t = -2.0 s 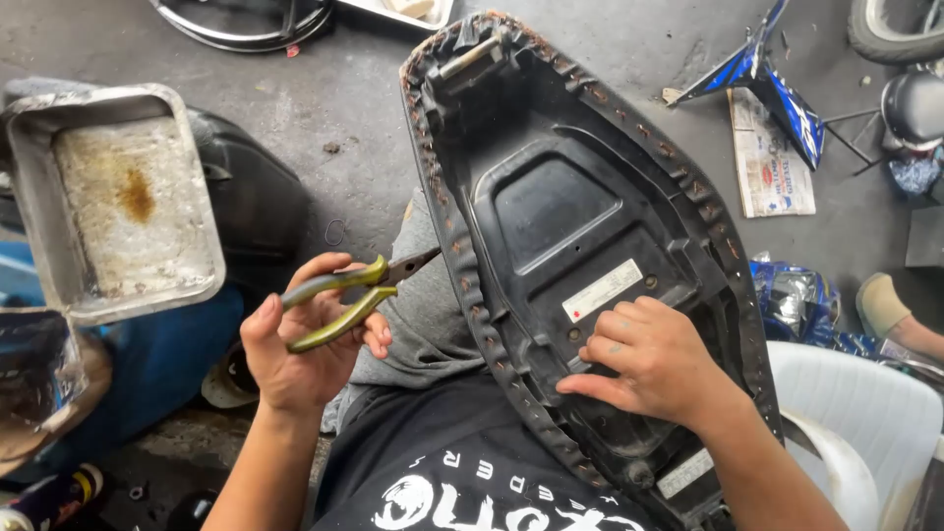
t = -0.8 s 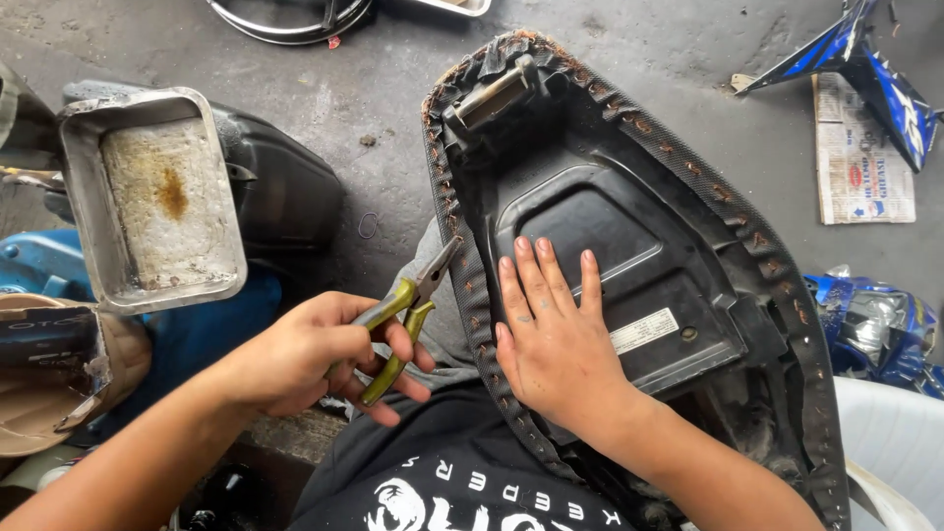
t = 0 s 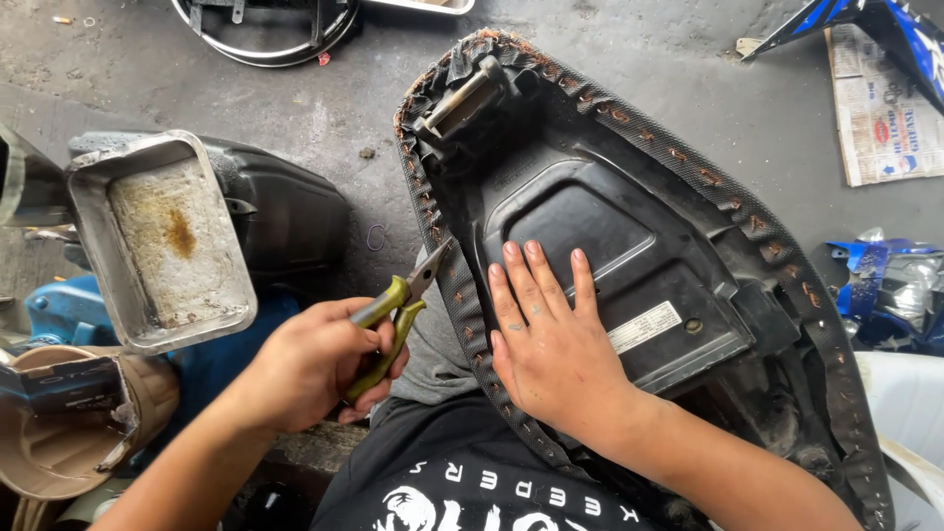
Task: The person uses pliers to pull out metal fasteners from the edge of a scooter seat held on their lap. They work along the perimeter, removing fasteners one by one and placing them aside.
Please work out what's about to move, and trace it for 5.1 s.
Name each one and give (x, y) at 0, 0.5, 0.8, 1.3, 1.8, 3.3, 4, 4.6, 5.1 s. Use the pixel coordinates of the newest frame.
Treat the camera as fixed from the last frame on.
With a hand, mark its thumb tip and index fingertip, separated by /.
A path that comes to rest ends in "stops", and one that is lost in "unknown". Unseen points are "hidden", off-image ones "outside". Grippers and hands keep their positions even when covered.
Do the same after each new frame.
yellow-green needle-nose pliers: (401, 301) (424, 288) (381, 289) (390, 275) (371, 275) (362, 206) (397, 231) (370, 220) (361, 218)
left hand: (381, 345)/(387, 345) (388, 345)/(434, 336) (348, 354)/(345, 317) (347, 317)/(359, 330) (338, 333)/(329, 315) (323, 233)/(326, 220) (361, 270)/(378, 239) (355, 252)/(350, 243) (314, 247)/(310, 241)

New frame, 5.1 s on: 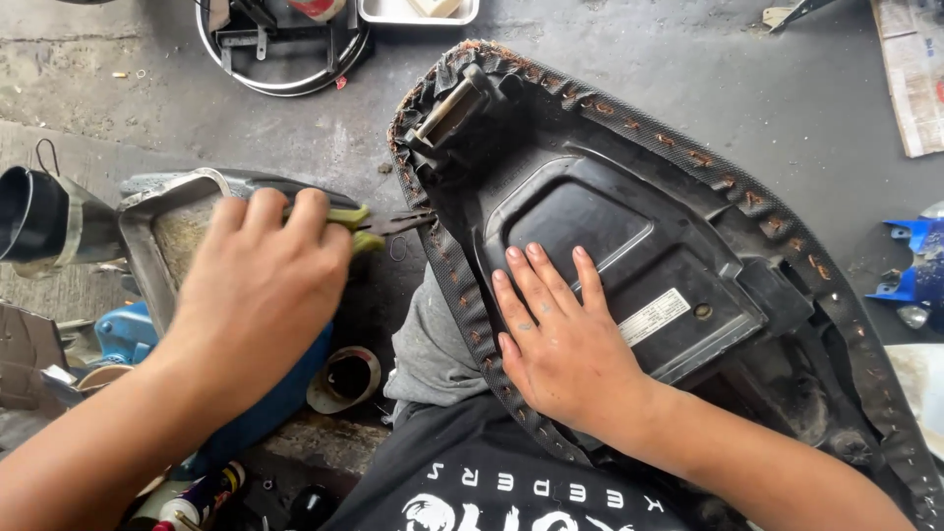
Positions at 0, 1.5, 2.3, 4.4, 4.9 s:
yellow-green needle-nose pliers: (360, 229) (368, 238) (381, 295) hidden (368, 289)
black scooter seat: (645, 299) (646, 298) (646, 296) hidden (672, 316)
left hand: (317, 258)/(315, 253) (325, 256)/(324, 278) (397, 325)/(415, 315) unknown
right hand: (499, 336)/(496, 277) (503, 336)/(500, 277) (483, 349)/(493, 278) unknown

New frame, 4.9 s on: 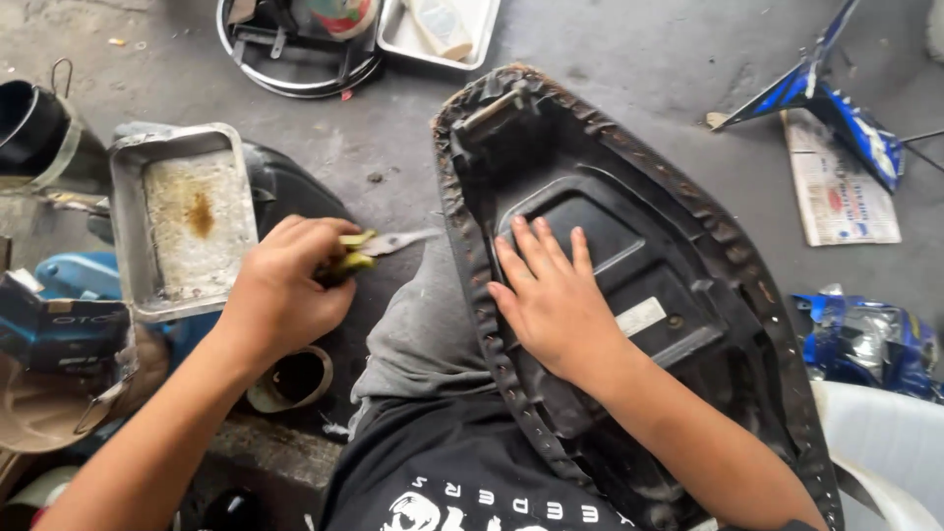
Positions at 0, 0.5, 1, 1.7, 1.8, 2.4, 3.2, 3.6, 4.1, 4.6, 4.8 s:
yellow-green needle-nose pliers: (363, 248) (366, 191) (403, 197) (359, 159) (369, 161) (347, 175) (374, 193) (405, 224) (320, 278) (238, 286) (196, 290)
black scooter seat: (627, 307) (612, 285) (602, 261) (605, 264) (607, 266) (610, 270) (615, 270) (610, 270) (548, 286) (427, 231) (487, 219)
left hand: (344, 272)/(348, 251) (323, 206)/(321, 204) (402, 224)/(376, 222) (308, 171)/(301, 165) (320, 167)/(316, 169) (320, 192)/(309, 187) (375, 204)/(364, 246) (382, 230)/(382, 271) (300, 289)/(329, 325) unknown
right hand: (490, 289)/(498, 241) (490, 303)/(492, 244) (487, 288)/(487, 228) (492, 293)/(488, 234) (490, 291)/(487, 234) (488, 294)/(485, 237) (493, 291)/(491, 234) (488, 292)/(484, 236) (422, 328)/(402, 274) (333, 311)/(295, 288) (416, 298)/(364, 275)

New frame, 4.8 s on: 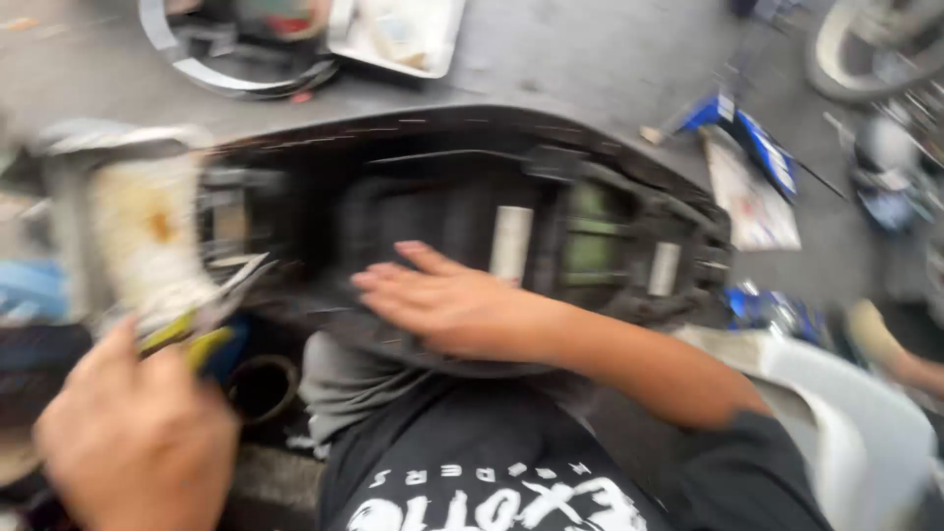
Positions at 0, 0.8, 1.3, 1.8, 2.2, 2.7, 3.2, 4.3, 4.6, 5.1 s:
yellow-green needle-nose pliers: (192, 324) (304, 126) (374, 93) (277, 63) (281, 84) (290, 90) (288, 302) (306, 333) (298, 314) (305, 335)
black scooter seat: (487, 243) (529, 246) (481, 198) (463, 155) (496, 213) (516, 242) (528, 231) (530, 248) stops
left hand: (178, 374)/(178, 357) (333, 154)/(354, 142) (386, 123)/(395, 126) (308, 79)/(324, 79) (303, 123)/(323, 118) (304, 130)/(320, 125) (282, 338)/(306, 354) (301, 356)/(309, 382) (280, 328)/(270, 349) (292, 361)/(313, 379)
right hand: (420, 321)/(370, 301) (526, 436)/(499, 441) (444, 278)/(445, 274) (446, 278)/(440, 266) (461, 391)/(464, 372) (421, 316)/(406, 267) (470, 298)/(406, 271) (464, 322)/(403, 295) (467, 322)/(402, 292) (459, 317)/(399, 291)

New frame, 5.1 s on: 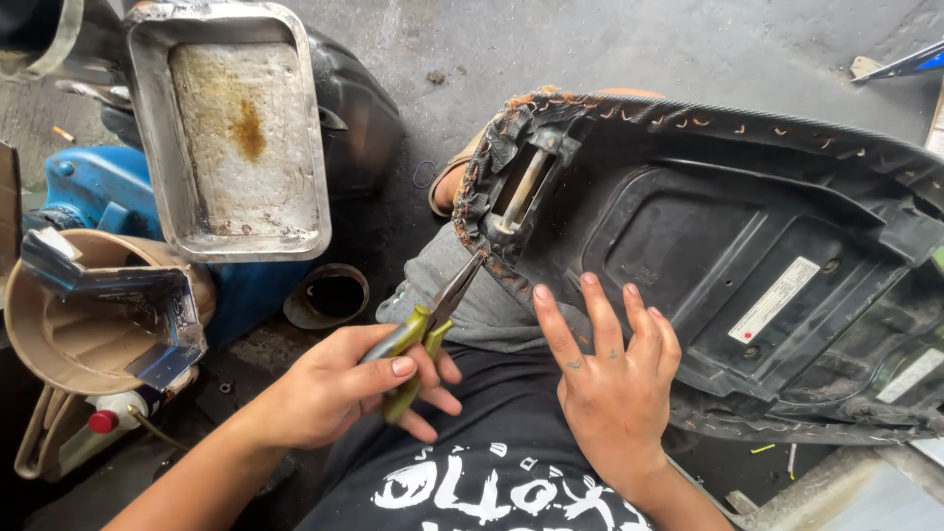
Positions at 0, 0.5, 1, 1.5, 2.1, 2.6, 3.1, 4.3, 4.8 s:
yellow-green needle-nose pliers: (426, 329) (429, 303) (431, 306) (401, 286) (444, 278) (484, 295) (466, 324) (415, 255) (395, 259)
black scooter seat: (737, 280) (748, 279) (748, 282) (743, 279) (753, 264) (754, 272) (754, 281) (751, 271) (754, 273)
left hand: (412, 366)/(429, 381) (433, 340)/(410, 336) (428, 354)/(436, 327) (399, 341)/(379, 319) (437, 293)/(436, 307) (462, 306)/(453, 352) (461, 352)/(462, 350) (399, 268)/(399, 310) (373, 297)/(364, 265)
right hand: (605, 332)/(541, 289) (611, 334)/(541, 287) (609, 334)/(543, 293) (608, 333)/(541, 287) (610, 318)/(556, 275) (605, 326)/(549, 284) stops

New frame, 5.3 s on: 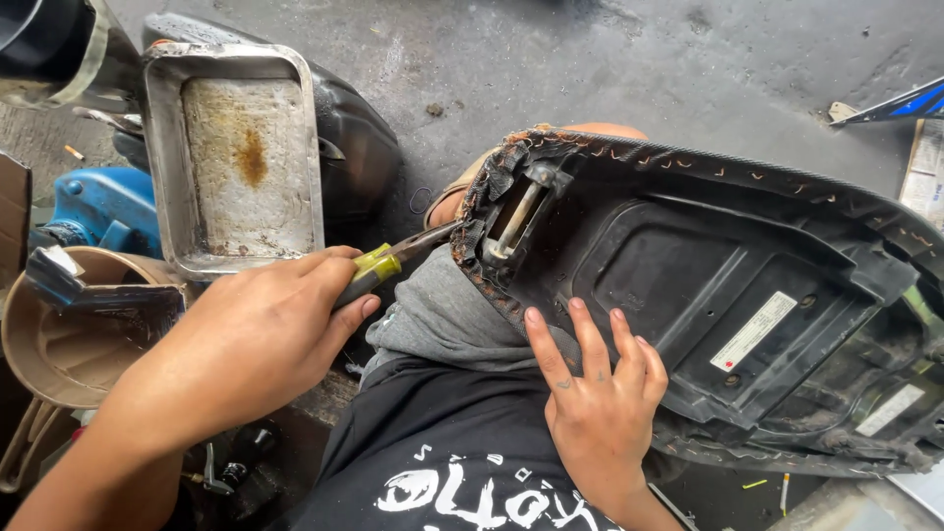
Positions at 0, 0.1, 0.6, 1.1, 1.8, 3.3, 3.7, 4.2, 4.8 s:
yellow-green needle-nose pliers: (383, 261) (377, 254) (382, 251) (388, 299) (350, 377) (317, 331) (343, 345) (328, 358) (404, 391)
black scooter seat: (723, 311) (727, 310) (727, 310) (729, 314) (648, 253) (686, 264) (695, 263) (695, 268) (706, 270)
left hand: (371, 311)/(336, 303) (367, 307)/(334, 295) (359, 265)/(364, 310) (357, 309)/(359, 354) (350, 407)/(345, 426) (287, 397)/(308, 396) (292, 404)/(333, 404) (277, 413)/(312, 417) (389, 371)/(359, 379)
right hand: (591, 356)/(533, 314) (591, 355)/(533, 313) (596, 356)/(534, 314) (613, 378)/(538, 338) (539, 370)/(508, 351) (472, 354)/(464, 297) (476, 354)/(480, 298) (473, 354)/(471, 312) (473, 356)/(472, 312)

